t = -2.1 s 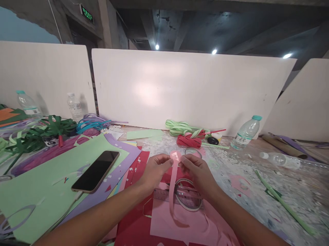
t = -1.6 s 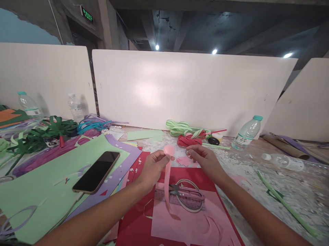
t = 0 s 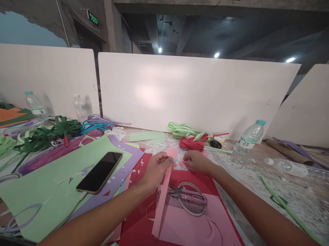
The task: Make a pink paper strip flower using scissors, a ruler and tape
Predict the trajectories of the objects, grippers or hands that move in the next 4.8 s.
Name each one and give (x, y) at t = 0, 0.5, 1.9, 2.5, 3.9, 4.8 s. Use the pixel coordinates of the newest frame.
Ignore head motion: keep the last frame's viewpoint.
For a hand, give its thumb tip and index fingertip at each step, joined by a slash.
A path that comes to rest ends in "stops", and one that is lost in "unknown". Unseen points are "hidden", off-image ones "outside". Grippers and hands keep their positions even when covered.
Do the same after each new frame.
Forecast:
pink paper disc with attached strips: (172, 153) (172, 153) (180, 158) (180, 159) (181, 160) (171, 152)
pink paper strip: (182, 164) (200, 156) (194, 201) (190, 202) (157, 207) (151, 194)
left hand: (176, 157)/(174, 163) (176, 157)/(176, 161) (181, 163)/(175, 174) (180, 164)/(174, 174) (184, 166)/(181, 174) (173, 156)/(170, 165)
right hand: (188, 163)/(187, 166) (197, 138)/(199, 146) (183, 164)/(183, 170) (182, 165)/(183, 172) (185, 163)/(184, 171) (182, 165)/(179, 166)

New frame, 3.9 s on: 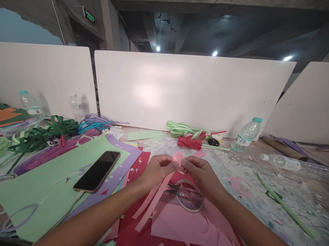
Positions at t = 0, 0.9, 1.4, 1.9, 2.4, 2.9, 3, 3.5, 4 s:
pink paper disc with attached strips: (178, 158) (169, 150) (169, 149) (173, 153) (175, 155) (175, 155) stops
pink paper strip: (154, 204) (148, 191) (148, 192) (158, 193) (158, 197) (159, 198) (159, 197) (159, 197) (164, 203)
pink paper strip: hidden (180, 164) (194, 153) (183, 175) (182, 178) (183, 178) (183, 178) (181, 178) (177, 178)
left hand: (181, 163)/(178, 172) (170, 153)/(167, 162) (171, 153)/(169, 161) (174, 158)/(168, 168) (176, 160)/(163, 167) (176, 160)/(165, 169) (177, 160)/(166, 169) (178, 159)/(163, 167) (179, 158)/(167, 168)
right hand: (182, 160)/(181, 168) (180, 163)/(177, 164) (192, 137)/(193, 142) (178, 159)/(179, 164) (178, 160)/(181, 164) (177, 159)/(181, 164) (178, 158)/(180, 165) (179, 157)/(180, 165) (179, 157)/(183, 165)

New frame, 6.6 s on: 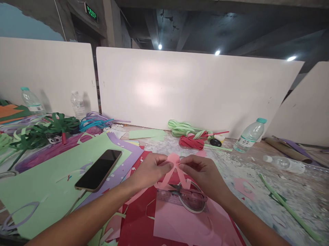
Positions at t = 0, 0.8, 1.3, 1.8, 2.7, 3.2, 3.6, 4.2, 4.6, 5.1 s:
pink paper disc with attached strips: (173, 159) (174, 161) (174, 162) (174, 163) (174, 163) (175, 163) (175, 163) (178, 160) (183, 142) (181, 144)
pink paper strip: (165, 180) (168, 181) (168, 183) (166, 184) (165, 184) (162, 184) (163, 183) (162, 181) (160, 169) (166, 173)
pink paper strip: (182, 180) (182, 181) (184, 183) (183, 183) (182, 183) (180, 182) (180, 183) (179, 180) (183, 181) (200, 187)
left hand: (172, 164)/(159, 167) (172, 167)/(159, 169) (177, 167)/(159, 171) (177, 167)/(159, 170) (174, 167)/(160, 171) (175, 166)/(160, 170) (174, 166)/(160, 170) (178, 164)/(161, 166) (178, 150)/(165, 152) (181, 150)/(166, 154)
right hand: (180, 165)/(179, 167) (178, 166)/(182, 165) (179, 167)/(182, 166) (179, 168)/(183, 168) (177, 168)/(179, 170) (176, 167)/(178, 169) (176, 167)/(176, 167) (179, 164)/(181, 171) (185, 148)/(189, 154) (183, 151)/(187, 159)

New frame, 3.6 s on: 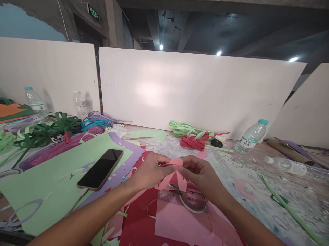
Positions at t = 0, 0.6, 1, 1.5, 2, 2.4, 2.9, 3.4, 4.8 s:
pink paper disc with attached strips: (176, 163) (179, 160) (185, 142) (182, 145) (182, 147) (179, 146) (179, 146) (181, 149) (180, 151)
pink paper strip: (164, 182) (164, 180) (161, 169) (167, 173) (166, 174) (159, 182) (174, 184) (172, 184) (172, 191)
pink paper strip: (181, 182) (180, 180) (185, 181) (202, 187) (206, 180) (211, 167) (196, 196) (199, 196) (198, 198)
left hand: (175, 166)/(161, 170) (179, 164)/(163, 166) (179, 150)/(167, 152) (182, 150)/(167, 154) (179, 150)/(173, 158) (176, 149)/(168, 157) (180, 150)/(167, 156) (178, 153)/(165, 156) (177, 155)/(165, 158)
right hand: (178, 167)/(177, 167) (181, 163)/(182, 171) (187, 148)/(191, 154) (184, 151)/(189, 159) (190, 152)/(194, 157) (195, 150)/(200, 157) (184, 154)/(188, 163) stops

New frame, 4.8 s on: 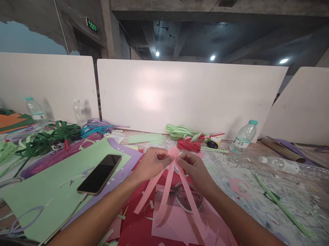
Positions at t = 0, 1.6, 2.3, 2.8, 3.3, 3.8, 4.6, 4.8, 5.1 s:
pink paper disc with attached strips: (173, 153) (173, 146) (174, 147) (170, 151) (167, 150) (154, 140) (161, 147) (160, 147) (164, 148)
pink paper strip: (190, 197) (172, 180) (159, 179) (157, 181) (155, 183) (147, 176) (154, 182) (153, 184) (154, 187)
pink paper strip: hidden hidden hidden hidden hidden hidden (192, 164) (188, 163) (193, 181)
left hand: (171, 157)/(160, 160) (167, 152)/(167, 151) unknown
right hand: (176, 158)/(182, 166) (175, 147)/(180, 155) (175, 150)/(176, 157) (171, 155)/(171, 161) (189, 163)/(185, 164) (192, 169)/(188, 171) (180, 156)/(182, 161) (182, 142)/(186, 150) (182, 146)/(181, 150)

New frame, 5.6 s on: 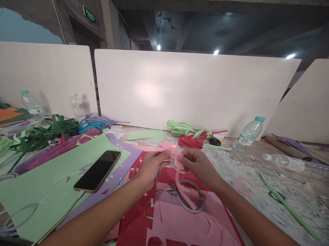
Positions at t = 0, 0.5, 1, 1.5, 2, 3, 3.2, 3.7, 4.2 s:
pink paper disc with attached strips: (172, 148) (174, 148) (176, 149) stops
pink paper strip: (157, 188) (157, 194) (158, 195) (156, 196) (156, 196) (158, 197) (157, 197) (157, 199) hidden
pink paper strip: (181, 189) (172, 192) (169, 188) (169, 188) (167, 188) (171, 192) (169, 192) (169, 191) (171, 192)
pink paper strip: hidden (184, 204) (184, 203) (184, 204) (181, 199) (196, 194) stops
left hand: (172, 151)/(172, 155) (172, 151)/(171, 156) (175, 153)/(174, 159) (175, 154)/(173, 161) (175, 154)/(169, 165) (179, 156)/(177, 161) (178, 155)/(175, 159) (178, 156)/(173, 162) unknown

